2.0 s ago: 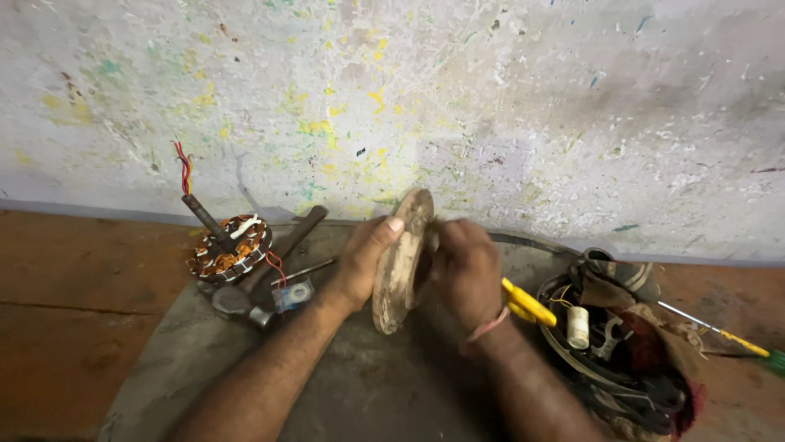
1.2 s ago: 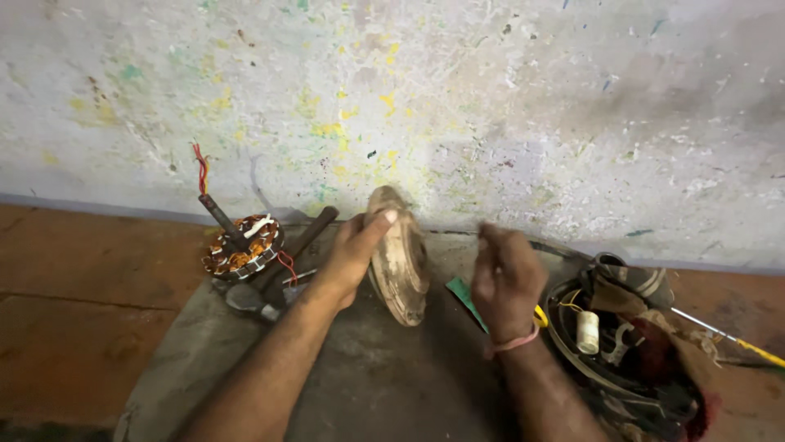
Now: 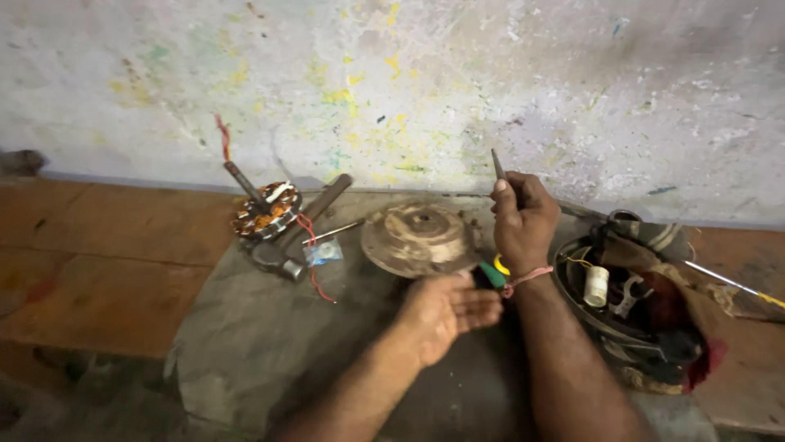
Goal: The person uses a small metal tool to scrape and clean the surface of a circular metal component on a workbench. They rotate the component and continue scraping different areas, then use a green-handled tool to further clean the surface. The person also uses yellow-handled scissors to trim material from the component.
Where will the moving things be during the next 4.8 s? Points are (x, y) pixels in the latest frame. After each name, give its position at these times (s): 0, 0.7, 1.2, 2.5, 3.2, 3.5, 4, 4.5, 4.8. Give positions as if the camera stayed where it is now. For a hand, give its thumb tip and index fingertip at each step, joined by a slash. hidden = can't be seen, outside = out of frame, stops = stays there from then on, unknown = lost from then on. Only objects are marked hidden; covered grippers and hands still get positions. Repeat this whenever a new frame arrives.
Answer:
round metal fan motor cover: (420, 239) (433, 252) (434, 252) (434, 243) stops
yellow-handled scissors: (503, 215) (581, 322) (580, 344) (560, 338) stops
left hand: (460, 277)/(475, 289) (415, 260)/(402, 220) (443, 314)/(422, 231) (439, 300)/(423, 225) stops
right hand: (502, 184)/(502, 180) (505, 288)/(499, 273) (500, 307)/(500, 291) (490, 290)/(492, 278) (488, 302)/(486, 285) (486, 310)/(486, 286) (485, 309)/(482, 280) (490, 309)/(488, 289) (490, 309)/(490, 288)

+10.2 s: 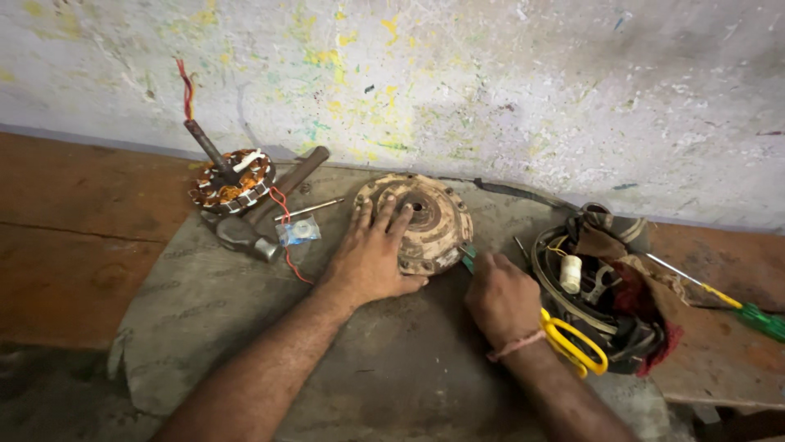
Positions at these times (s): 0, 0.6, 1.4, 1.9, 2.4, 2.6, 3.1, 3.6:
yellow-handled scissors: (546, 323) (544, 319) (538, 309) (550, 309) (641, 312) (509, 310) (281, 245) (266, 256)
left hand: (422, 283)/(407, 206) (421, 284)/(406, 207) (432, 280)/(428, 267) (450, 292)/(453, 256) (434, 283)/(426, 292) (469, 328)/(463, 256) (333, 234)/(329, 230) (325, 247)/(353, 222)
right hand: (479, 278)/(482, 274) (472, 282)/(474, 270) (441, 281)/(439, 270) (491, 291)/(488, 281) (546, 260)/(542, 260) (517, 241)/(510, 244) (442, 216)/(459, 196) (439, 221)/(447, 206)

